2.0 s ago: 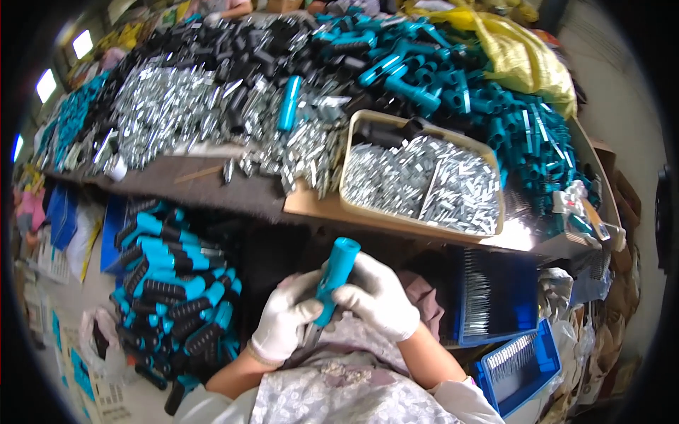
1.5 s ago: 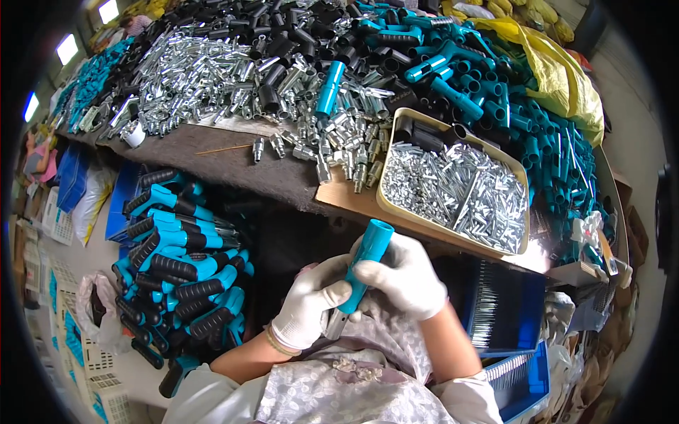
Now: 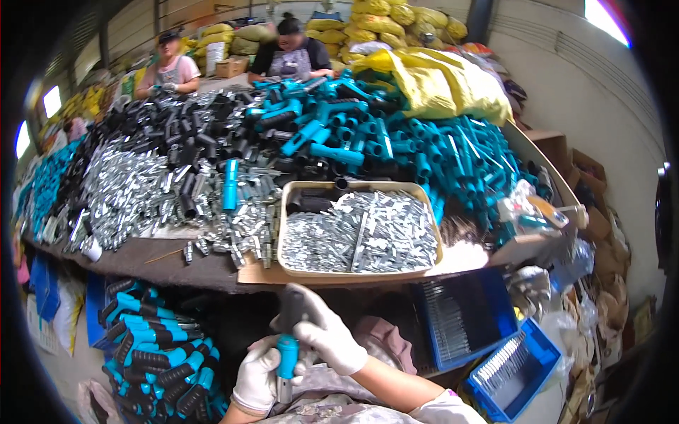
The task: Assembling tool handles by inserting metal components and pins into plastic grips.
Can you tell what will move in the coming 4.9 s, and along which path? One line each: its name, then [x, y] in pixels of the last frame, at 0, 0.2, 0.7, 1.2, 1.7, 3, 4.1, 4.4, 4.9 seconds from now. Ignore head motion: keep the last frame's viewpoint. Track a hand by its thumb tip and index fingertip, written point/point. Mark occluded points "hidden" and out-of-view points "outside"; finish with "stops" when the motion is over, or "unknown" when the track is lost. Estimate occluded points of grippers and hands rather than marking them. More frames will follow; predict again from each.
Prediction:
teal tube with metal insert: [287, 352] [296, 363] [327, 364] [342, 367] [341, 368] [302, 342] [283, 327] [266, 345] [283, 365]
black grip sleeve: [292, 312] [301, 329] [335, 358] [349, 363] [348, 364] [308, 337] [291, 320] [274, 335] [296, 353]
dark coil spring: hidden hidden hidden hidden hidden [333, 323] [311, 297] [293, 308] [323, 338]
teal and black pistol-grip handle: hidden hidden hidden hidden hidden hidden [329, 118] [347, 258] [370, 307]
left hand: [271, 347]/[293, 339] [278, 358]/[298, 349] [348, 380]/[331, 345] [357, 383]/[343, 352] [356, 386]/[340, 355] [316, 357]/[305, 328] [300, 336]/[287, 307] [290, 355]/[273, 319] [306, 374]/[289, 339]
right hand: [296, 326]/[291, 290] [325, 312]/[320, 269] [380, 341]/[365, 320] [461, 220]/[456, 216] [435, 207]/[450, 211] [337, 315]/[334, 314] [336, 120]/[340, 105] [354, 278]/[356, 239] [374, 322]/[377, 278]

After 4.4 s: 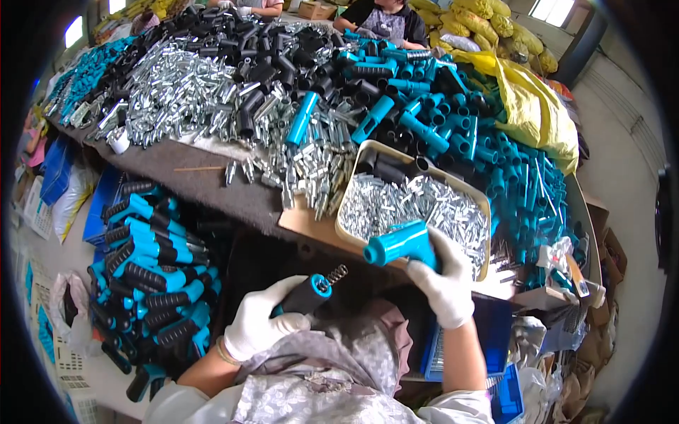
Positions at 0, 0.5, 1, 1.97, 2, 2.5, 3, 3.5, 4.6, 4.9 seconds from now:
teal tube with metal insert: [291, 304] [296, 330] [289, 349] [294, 348] [289, 336] [292, 366] [272, 331] [294, 364] [322, 337] [324, 347]
black grip sleeve: [303, 297] [316, 322] [313, 351] [316, 349] [308, 335] [309, 366] [281, 326] [312, 363] hidden hidden
dark coil spring: [335, 276] [352, 316] hidden hidden hidden hidden hidden hidden hidden hidden
teal and black pistol-grip handle: [408, 244] [411, 302] [374, 351] [384, 344] [370, 326] [369, 357] [338, 311] [366, 352] [385, 347] [397, 355]
left hand: [315, 325]/[306, 278] [317, 346]/[315, 305] [308, 366]/[319, 333] [305, 358]/[309, 333] [307, 350]/[307, 324] [295, 364]/[293, 350] [299, 329]/[290, 316] [297, 356]/[306, 342] [275, 321]/[280, 300] [276, 329]/[280, 317]
right hand: [409, 267]/[424, 228] [406, 317]/[433, 277] [365, 367]/[354, 340] [436, 317]/[409, 293] [438, 323]/[408, 298] [378, 343]/[366, 319] [405, 355]/[369, 331] [372, 315]/[359, 313] [308, 347]/[310, 309] [306, 353]/[311, 321]

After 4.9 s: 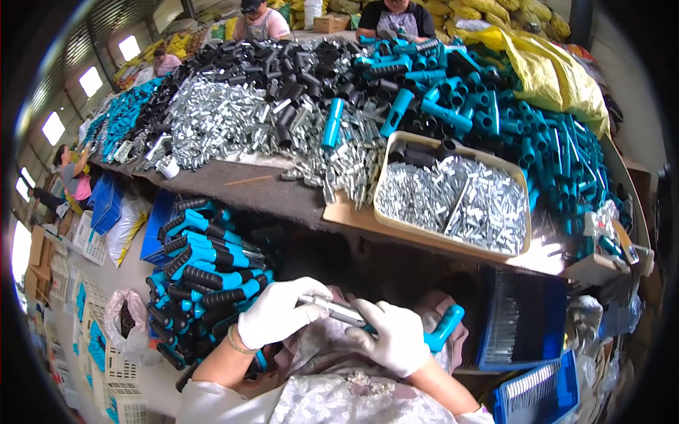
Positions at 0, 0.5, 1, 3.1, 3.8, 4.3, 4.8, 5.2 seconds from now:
teal tube with metal insert: [369, 326] [374, 333] [513, 296] [532, 283] [540, 277] [547, 305] [506, 281] [459, 302]
black grip sleeve: hidden hidden [480, 315] [502, 297] hidden hidden [478, 293] [444, 325]
teal and black pistol-grip handle: [441, 332] [427, 334] [439, 322] [479, 305] hidden hidden [448, 293] [425, 340]
left hand: [321, 310]/[326, 299] [344, 324]/[346, 317] [344, 296]/[340, 286] [465, 291]/[470, 284] [493, 285]/[497, 281] [465, 290]/[469, 288] [393, 308]/[391, 302] [436, 200]/[436, 183]
right hand: [353, 334]/[357, 303] [351, 340]/[352, 320] [546, 280]/[521, 263] [547, 252]/[548, 272] [564, 256]/[548, 267] [578, 277]/[560, 287] [538, 273]/[515, 257] [476, 283]/[455, 274]

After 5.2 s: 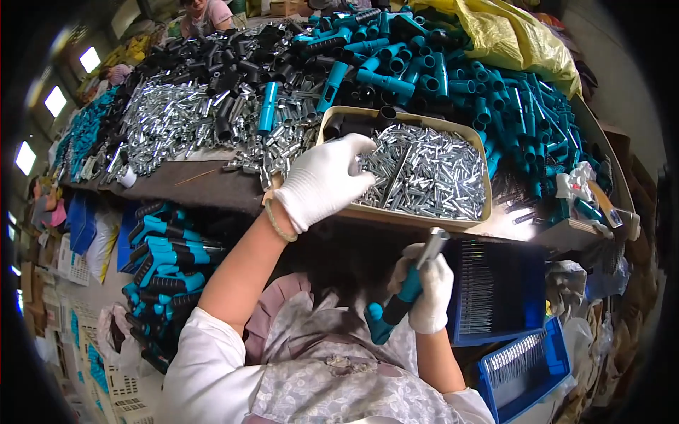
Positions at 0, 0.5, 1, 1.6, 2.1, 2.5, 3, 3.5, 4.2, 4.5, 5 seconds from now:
teal tube with metal insert: [411, 284] [321, 287] [325, 313] [323, 322] [319, 321] [328, 317] [326, 336] [333, 324] [343, 374] [360, 310] [372, 268]
black grip sleeve: [396, 310] hidden hidden hidden hidden hidden hidden hidden hidden [324, 326] [344, 280]
teal and black pistol-grip handle: [377, 325] [383, 315] [409, 317] [410, 322] [412, 325] [411, 322] [413, 326] [415, 330] [337, 334] [293, 332] [300, 294]
left hand: [371, 177]/[372, 158] [272, 231]/[285, 212] [287, 299]/[285, 294] [276, 317]/[275, 288] [273, 318]/[278, 302] [281, 313]/[287, 292] [284, 346]/[306, 343] [288, 323]/[292, 297] [288, 370]/[300, 369] [285, 304]/[285, 287] [289, 313]/[283, 276]
right hand: [426, 262]/[405, 254] [302, 288]/[311, 272] [312, 317]/[323, 304] [308, 331]/[313, 307] [310, 330]/[314, 309] [311, 328]/[323, 303] [320, 347]/[322, 332] [316, 332]/[327, 310] [334, 380]/[335, 375] [407, 300]/[375, 281] [406, 242]/[388, 251]

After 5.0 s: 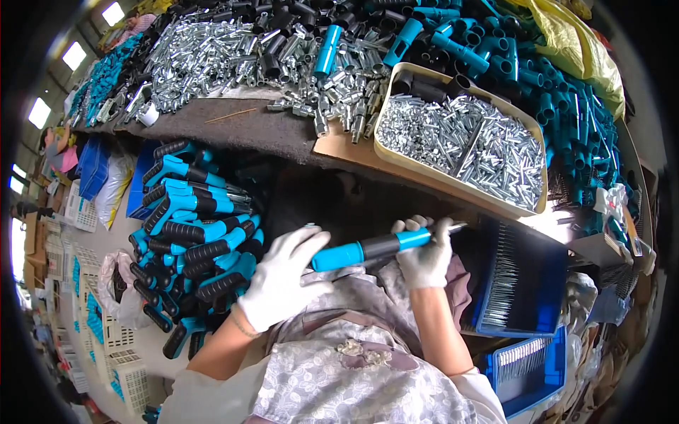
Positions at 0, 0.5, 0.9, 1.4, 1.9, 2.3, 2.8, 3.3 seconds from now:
teal tube with metal insert: [412, 238] [374, 275] [369, 269] [369, 267] hidden hidden hidden hidden
teal and black pistol-grip handle: [334, 258] [362, 290] [361, 297] [363, 292] [385, 273] [384, 250] hidden hidden
left hand: [320, 278]/[320, 235] [358, 289]/[366, 263] [367, 292]/[373, 271] [373, 282]/[369, 261] [393, 271]/[393, 246] [378, 259]/[375, 245] stops
right hand: [450, 217]/[431, 223] [361, 254]/[362, 250] [360, 253]/[361, 250] [362, 259]/[362, 260] [375, 255]/[377, 251] [382, 225]/[376, 224] [378, 225]/[376, 220] [378, 223]/[375, 218]

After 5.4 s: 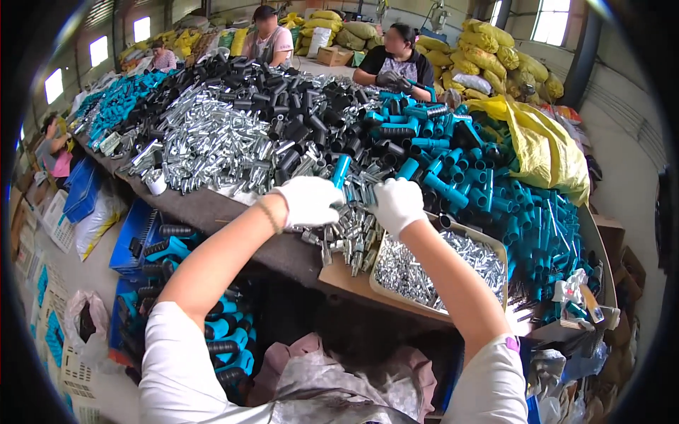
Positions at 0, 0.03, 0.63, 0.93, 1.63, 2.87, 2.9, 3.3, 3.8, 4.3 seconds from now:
short metal cylinder: [373, 194] [373, 194] [400, 222] [403, 339] [384, 390] [339, 352] [337, 352] [318, 320] [325, 338] [355, 375]
long slotted metal bar: hidden hidden hidden [371, 174] hidden [359, 360] [357, 360] [346, 324] [352, 347] [371, 375]
small dark spring: hidden hidden hidden hidden hidden hidden hidden hidden [392, 359] [390, 375]
left hand: [335, 221]/[334, 208] [341, 208]/[338, 195] [355, 172]/[354, 170] [344, 137]/[362, 142] [379, 389]/[409, 376] [348, 341]/[342, 331] [347, 342]/[342, 333] [306, 312]/[311, 292] [313, 331]/[317, 304] [359, 387]/[371, 361]
right hand: [378, 205]/[382, 203] [377, 200]/[382, 199] [410, 224]/[413, 213] [427, 328]/[401, 320] [379, 375]/[360, 361] [531, 273]/[539, 272] [533, 276]/[539, 276] [545, 287]/[544, 282] [401, 364]/[389, 348] [388, 382]/[379, 363]

